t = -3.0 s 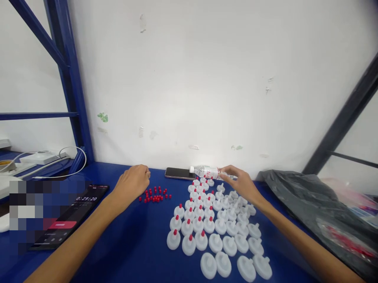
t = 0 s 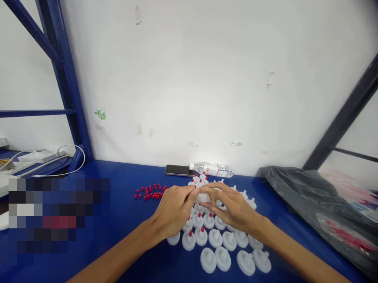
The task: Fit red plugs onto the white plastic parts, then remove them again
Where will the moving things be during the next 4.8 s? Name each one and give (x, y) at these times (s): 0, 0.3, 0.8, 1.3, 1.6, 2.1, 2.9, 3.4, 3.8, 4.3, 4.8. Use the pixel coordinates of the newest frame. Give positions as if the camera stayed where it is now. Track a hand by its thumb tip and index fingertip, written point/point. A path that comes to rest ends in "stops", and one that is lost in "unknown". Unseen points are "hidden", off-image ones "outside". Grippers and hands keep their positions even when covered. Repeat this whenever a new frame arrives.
white oval plastic part: (203, 197) (218, 175) (215, 168) (213, 173) (213, 174) (213, 178) hidden hidden hidden hidden hidden
white oval plastic part: hidden hidden hidden hidden hidden hidden (205, 182) (203, 177) (196, 189) (196, 187) (191, 183)
small red plug: (196, 187) (181, 188) (160, 189) (143, 190) (144, 191) hidden hidden hidden hidden hidden hidden
small red plug: hidden hidden hidden hidden hidden hidden (204, 177) (198, 181) (190, 186) hidden hidden
left hand: (198, 190)/(190, 207) (168, 165)/(165, 179) (144, 179)/(149, 179) (138, 187)/(144, 187) (142, 189)/(143, 189) (138, 186)/(143, 188) (136, 191)/(143, 191) (146, 180)/(145, 183) (188, 189)/(184, 181) (190, 181)/(183, 196) (185, 175)/(173, 186)
right hand: (205, 206)/(205, 208) (220, 180)/(217, 177) (215, 167)/(213, 164) (215, 170)/(215, 170) (215, 171)/(214, 173) (214, 174)/(212, 176) (208, 178)/(203, 183) (209, 174)/(204, 174) (195, 196)/(192, 176) (193, 194)/(187, 179) (206, 183)/(186, 173)

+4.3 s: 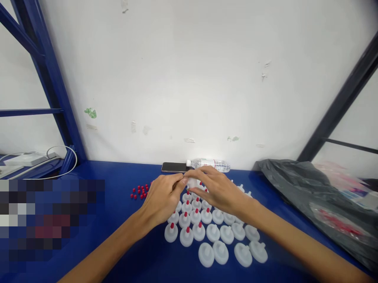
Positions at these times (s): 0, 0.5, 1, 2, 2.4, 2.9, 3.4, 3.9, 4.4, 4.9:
white oval plastic part: (193, 183) (187, 180) (210, 165) (204, 175) hidden hidden hidden hidden hidden hidden
white oval plastic part: hidden hidden hidden hidden hidden (199, 173) (191, 182) (187, 183) (226, 163) (225, 173)
small red plug: hidden hidden hidden hidden hidden hidden (185, 181) (177, 183) (170, 184) (164, 185)
left hand: (187, 178)/(180, 193) (181, 172)/(169, 184) (162, 170)/(163, 174) (157, 195)/(163, 199) (159, 197)/(166, 201) (165, 184)/(166, 192) (184, 181)/(182, 174) (184, 174)/(179, 192) (169, 176)/(168, 184) (167, 186)/(172, 189)
right hand: (191, 190)/(184, 176) (203, 179)/(182, 170) (210, 164)/(209, 165) (204, 171)/(204, 171) (202, 174)/(202, 175) (202, 173)/(197, 172) (191, 189)/(186, 176) (188, 191)/(180, 181) (224, 164)/(222, 160) (226, 169)/(226, 169)

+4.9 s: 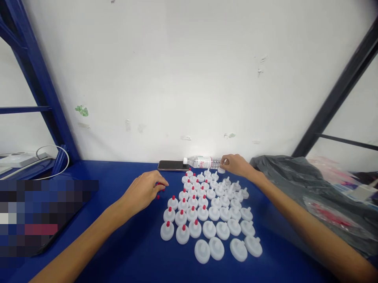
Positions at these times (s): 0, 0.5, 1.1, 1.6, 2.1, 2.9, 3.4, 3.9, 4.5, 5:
white oval plastic part: hidden hidden (187, 179) (185, 179) (189, 181) (193, 168) (188, 177) (179, 183) stops
white oval plastic part: hidden hidden hidden hidden hidden hidden hidden hidden (186, 175) (183, 168)
small red plug: hidden hidden (187, 173) (186, 172) (183, 175) hidden hidden (151, 192) hidden hidden
left hand: (163, 184)/(169, 187) (159, 190)/(163, 193) (158, 192)/(164, 193) (161, 182)/(162, 189) (175, 177)/(174, 178) (149, 155)/(140, 169) (151, 183)/(155, 186) (146, 196)/(156, 200) (144, 199)/(154, 203) (157, 184)/(159, 188)
right hand: (223, 166)/(223, 166) (220, 168)/(222, 166) (193, 176)/(186, 177) (191, 181)/(183, 181) (186, 183)/(185, 181) (195, 173)/(193, 178) (189, 173)/(187, 174) (177, 176)/(178, 177) (183, 175)/(183, 178) (183, 172)/(177, 162)

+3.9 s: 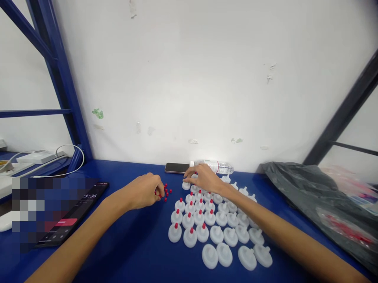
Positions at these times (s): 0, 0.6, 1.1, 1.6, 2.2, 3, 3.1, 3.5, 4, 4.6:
white oval plastic part: hidden (194, 178) (192, 170) (183, 181) (195, 172) (191, 180) stops
white oval plastic part: hidden hidden hidden hidden hidden hidden (200, 182) (197, 167) (184, 182) (180, 173)
small red plug: hidden hidden (187, 165) hidden hidden (160, 193) (160, 193) hidden hidden hidden
small red plug: hidden hidden hidden hidden hidden hidden (198, 177) (199, 163) hidden hidden
left hand: (155, 197)/(164, 201) (153, 199)/(162, 203) (166, 185)/(167, 189) (176, 179)/(176, 181) (155, 185)/(157, 189) (150, 198)/(155, 201) (151, 199)/(155, 201) (165, 178)/(165, 183) (180, 180)/(177, 186) (176, 167)/(167, 182)
right hand: (185, 178)/(186, 179) (190, 177)/(190, 180) (191, 174)/(185, 165) (181, 188)/(175, 170) (190, 170)/(190, 171) (196, 174)/(196, 175) (198, 179)/(199, 179) (199, 167)/(198, 167) (180, 188)/(179, 177) (178, 181)/(176, 170)

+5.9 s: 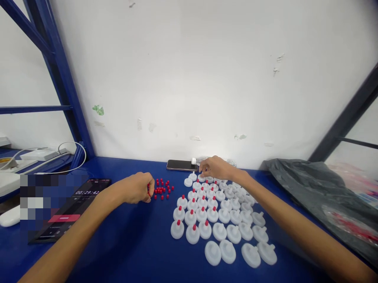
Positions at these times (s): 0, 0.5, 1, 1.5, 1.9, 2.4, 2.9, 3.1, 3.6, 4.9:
white oval plastic part: hidden (205, 186) (195, 171) (185, 176) (186, 175) (185, 176) (209, 164) (209, 174) hidden hidden
small red plug: hidden (205, 181) (197, 165) (189, 170) (187, 171) hidden hidden hidden (146, 196) hidden
left hand: (147, 201)/(149, 198) (150, 202)/(149, 196) (169, 169)/(168, 174) (190, 181)/(183, 176) (187, 182)/(183, 171) (181, 173)/(178, 183) (155, 171)/(150, 179) (151, 185)/(153, 187) (142, 200)/(144, 197) (162, 172)/(156, 179)
right hand: (201, 176)/(201, 174) (206, 186)/(205, 185) (198, 169)/(199, 169) (184, 180)/(185, 172) (184, 178)/(183, 166) (178, 183)/(177, 175) (206, 165)/(208, 164) (204, 176)/(206, 174) (206, 182)/(206, 183) (217, 183)/(218, 182)

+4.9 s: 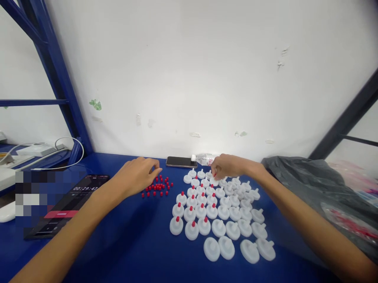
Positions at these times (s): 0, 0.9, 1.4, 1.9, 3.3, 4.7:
white oval plastic part: (214, 180) (192, 180) (198, 163) (217, 173) hidden hidden
white oval plastic part: hidden hidden hidden hidden (200, 189) (183, 169)
small red plug: (213, 173) hidden hidden (142, 184) hidden hidden
small red plug: hidden hidden hidden hidden (202, 184) (181, 165)
left hand: (161, 169)/(155, 176) (188, 178)/(183, 189) (165, 156)/(160, 172) (139, 182)/(139, 188) (145, 180)/(141, 186) (181, 164)/(176, 178)
right hand: (216, 179)/(218, 179) (182, 197)/(178, 172) (192, 168)/(191, 163) (216, 178)/(216, 176) (201, 184)/(197, 186) (180, 176)/(186, 169)

